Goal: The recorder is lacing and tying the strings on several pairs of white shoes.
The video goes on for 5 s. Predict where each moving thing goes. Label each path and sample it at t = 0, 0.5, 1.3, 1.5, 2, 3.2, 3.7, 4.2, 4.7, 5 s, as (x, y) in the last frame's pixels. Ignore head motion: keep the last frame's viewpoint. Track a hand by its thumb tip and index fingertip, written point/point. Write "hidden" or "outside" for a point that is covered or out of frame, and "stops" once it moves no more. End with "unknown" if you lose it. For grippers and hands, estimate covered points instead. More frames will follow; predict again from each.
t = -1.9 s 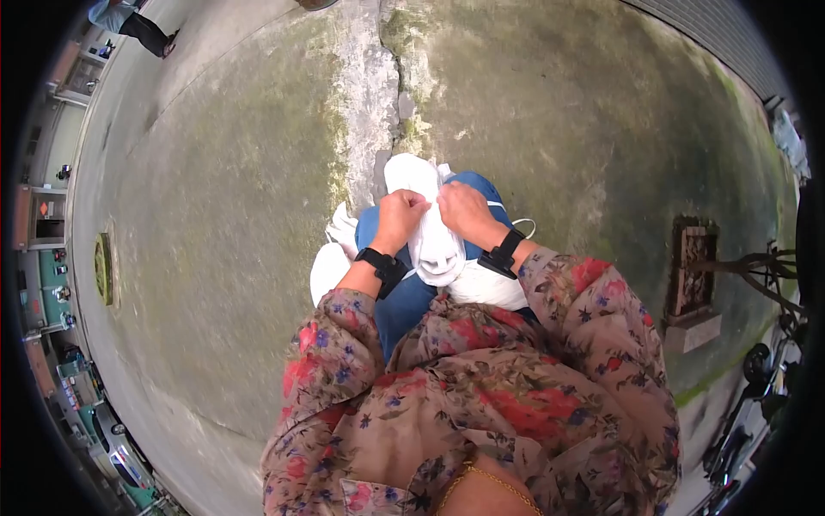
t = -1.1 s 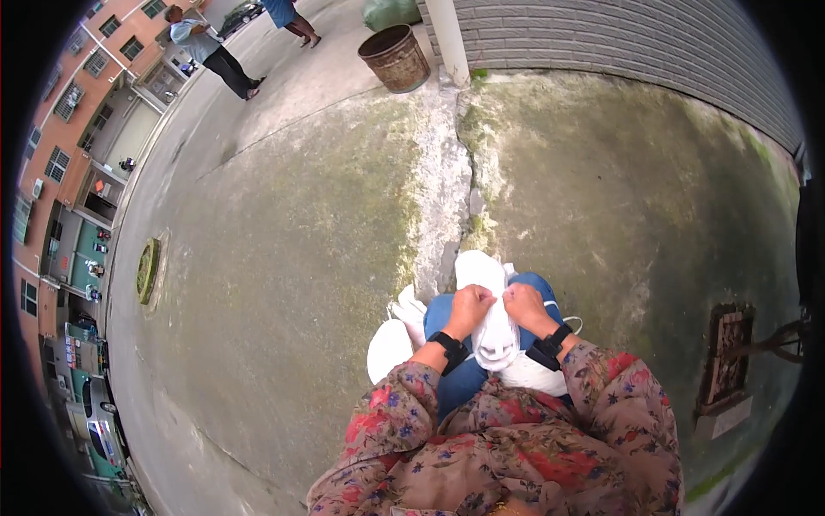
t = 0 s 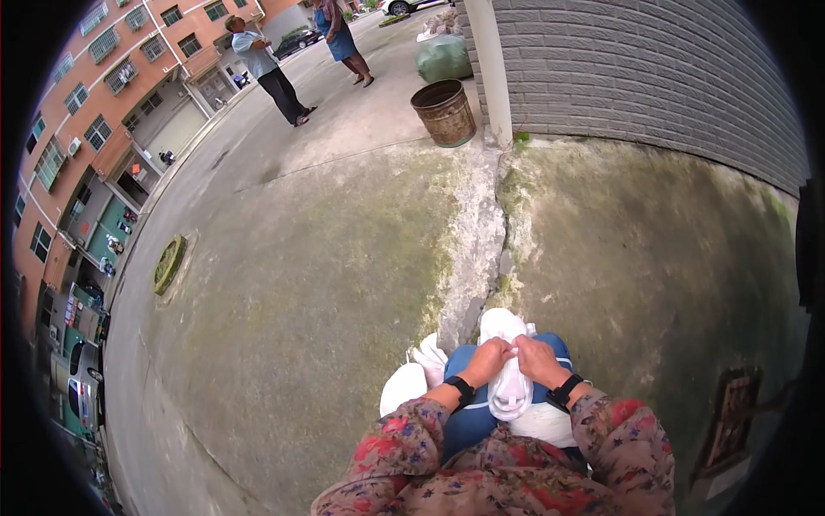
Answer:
flat white shoelace: (513, 348) (513, 349) (515, 352) (513, 348) (521, 359) (523, 349) (524, 355) (527, 359) (518, 359) (546, 345)
left hand: (513, 355)/(508, 352) (496, 346)/(490, 345) (212, 373)/(216, 376) (225, 356)/(228, 363) (471, 351)/(473, 349) (514, 352)/(516, 351) (518, 362)/(514, 360) (522, 366)/(515, 365) (520, 361)/(512, 364) (532, 346)/(529, 346)
right hand: (521, 354)/(519, 347) (528, 353)/(533, 344) (729, 318)/(727, 309) (724, 306)/(723, 291) (552, 367)/(551, 370) (534, 353)/(535, 351) (528, 364)/(532, 363) (532, 363)/(533, 362) (523, 375)/(522, 373) (521, 379)/(520, 378)

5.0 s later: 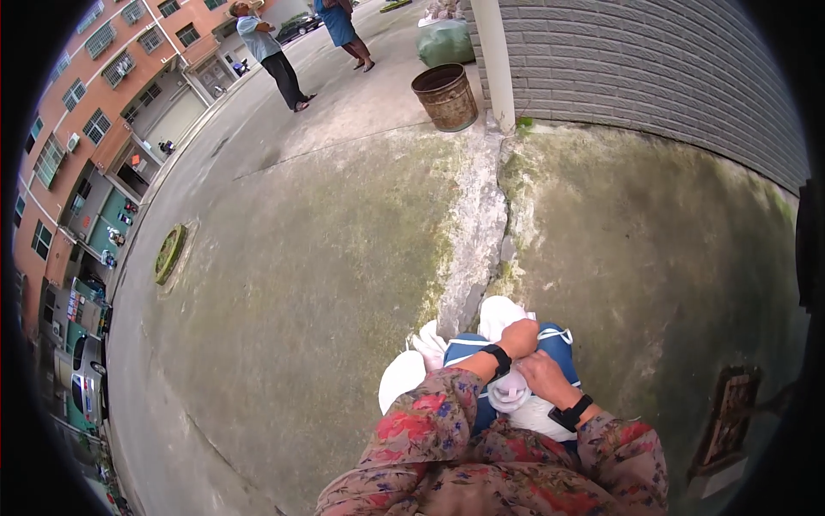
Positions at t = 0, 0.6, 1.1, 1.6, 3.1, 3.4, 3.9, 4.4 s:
white shoe upper: (507, 361) (508, 356) (516, 359) (517, 355) (509, 364) (497, 347) (504, 348) (505, 359)
flat white shoelace: (548, 334) (547, 328) (532, 366) (552, 346) (530, 343) (527, 338) (523, 337) (524, 346)
left hand: (534, 335)/(531, 335) (530, 337)/(532, 332) (545, 334)/(546, 330) (496, 336)/(500, 329) (512, 339)/(510, 339) (512, 349)/(510, 344) (508, 351)/(507, 347) (502, 358)/(513, 343)
right hand: (521, 369)/(521, 368) (520, 363)/(520, 363) (546, 376)/(547, 382) (705, 295)/(689, 290) (521, 348)/(520, 345) (522, 345)/(521, 339) (517, 348)/(520, 349) (517, 372)/(522, 368)

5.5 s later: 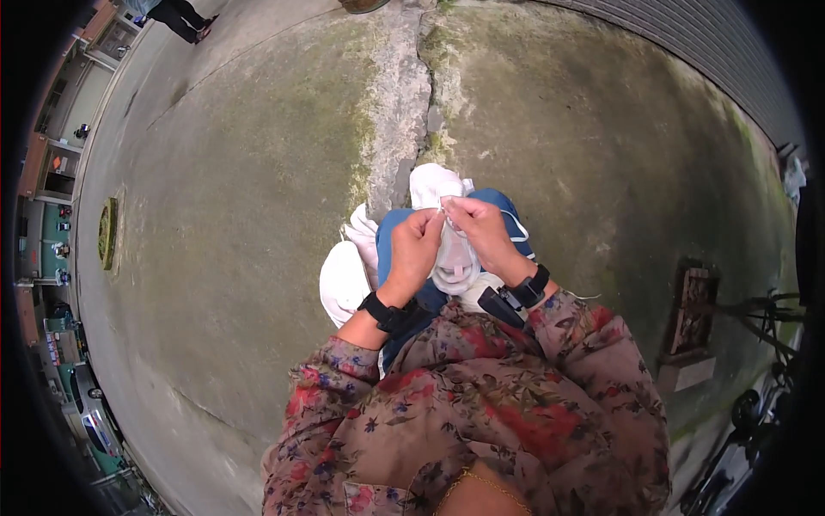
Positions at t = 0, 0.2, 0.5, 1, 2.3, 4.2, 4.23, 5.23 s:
white shoe upper: (449, 232) (449, 232) (449, 232) (453, 236) (455, 244) (451, 234) (451, 234) (473, 271)
flat white shoelace: (442, 209) (446, 215) (448, 223) (443, 251) (546, 220) (489, 240) (487, 241) (593, 115)
left hand: (442, 217)/(446, 221) (444, 226)/(443, 220) (445, 233)/(444, 225) (435, 219)/(436, 212) (464, 214)/(469, 207) (460, 204)/(468, 196) (458, 204)/(467, 196) (551, 154)/(550, 104)
right hand: (450, 207)/(440, 207) (451, 214)/(443, 211) (453, 221)/(444, 218) (450, 290)/(447, 293) (682, 49)/(624, 31) outside outside unknown

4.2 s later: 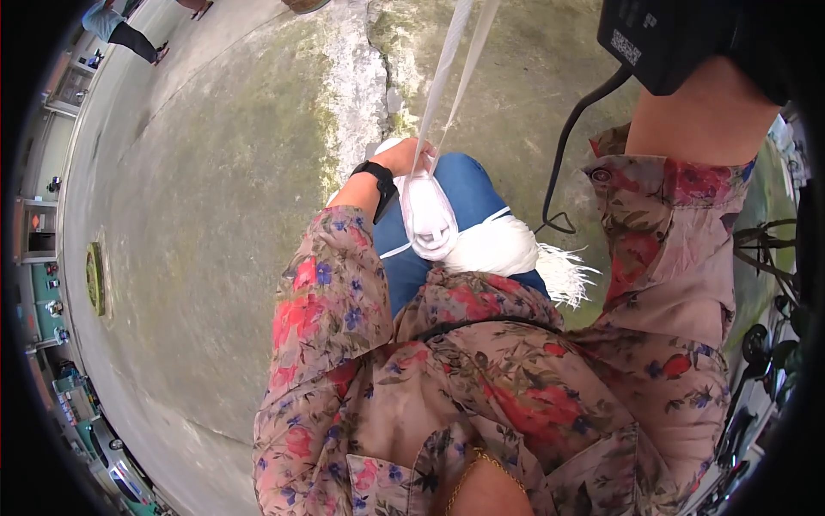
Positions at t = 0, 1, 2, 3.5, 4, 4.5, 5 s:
flat white shoelace: (424, 135) outside (444, 186) (424, 180) (431, 179) (431, 175) (428, 170)
left hand: (423, 166)/(431, 158) (481, 62)/(477, 27) (195, 196)/(203, 190) (403, 194)/(398, 196) (402, 205)/(395, 205) (422, 187)/(414, 184) (425, 175)/(418, 175)

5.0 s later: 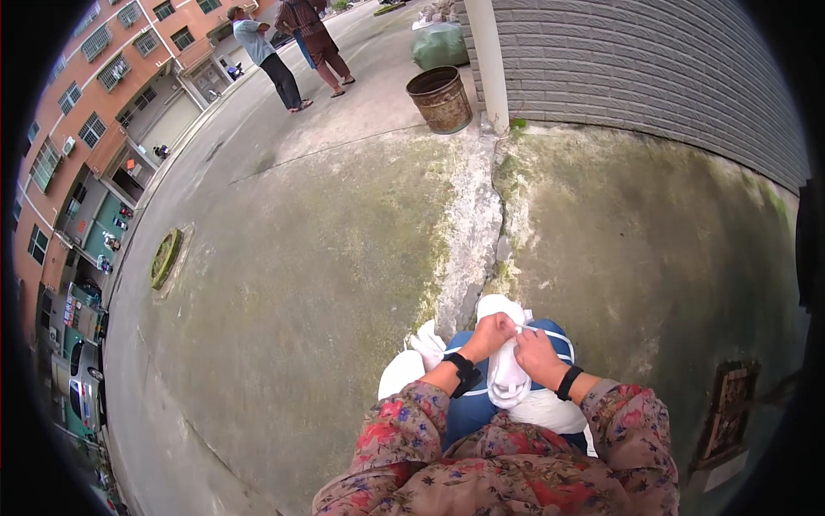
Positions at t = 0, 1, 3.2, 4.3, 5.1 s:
flat white shoelace: (520, 329) (526, 330) (522, 353) (521, 345) (524, 345)
left hand: (516, 333)/(510, 331) (500, 332)/(498, 331) (331, 290)/(333, 296) (488, 349)/(485, 352) (495, 358)/(492, 355)
right hand: (523, 357)/(524, 354) (510, 373)/(510, 380) (675, 289)/(669, 292) (529, 353)/(534, 352) (528, 362)/(532, 356)

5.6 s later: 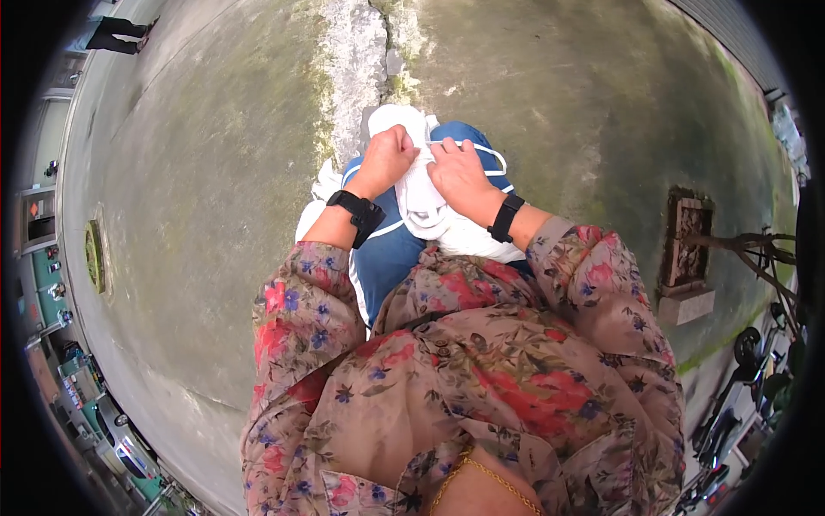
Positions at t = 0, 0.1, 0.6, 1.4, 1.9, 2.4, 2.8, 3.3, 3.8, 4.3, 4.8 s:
flat white shoelace: (432, 143) (430, 134) (486, 145) (442, 164) (459, 156) (464, 155) (462, 160) (454, 168) (456, 166) (408, 170) (435, 182)
left hand: (412, 149)/(404, 148) (418, 144)/(412, 141) (409, 148)/(410, 145) (385, 159)/(387, 146) (393, 157)/(395, 148) (415, 170)/(420, 166) (402, 182)/(406, 170) (398, 166)/(404, 161) (413, 178)/(414, 175) (168, 142)/(179, 143) (413, 183)/(412, 185)
right hand: (441, 178)/(441, 176) (439, 176)/(440, 176) (716, 19)/(698, 13) (406, 178)/(405, 183) (740, 93)/(740, 77) (733, 103)/(729, 86) (708, 131)/(695, 119) (703, 169)/(696, 163) (699, 146)/(688, 133) (463, 165)/(460, 170) (452, 190)/(460, 193)

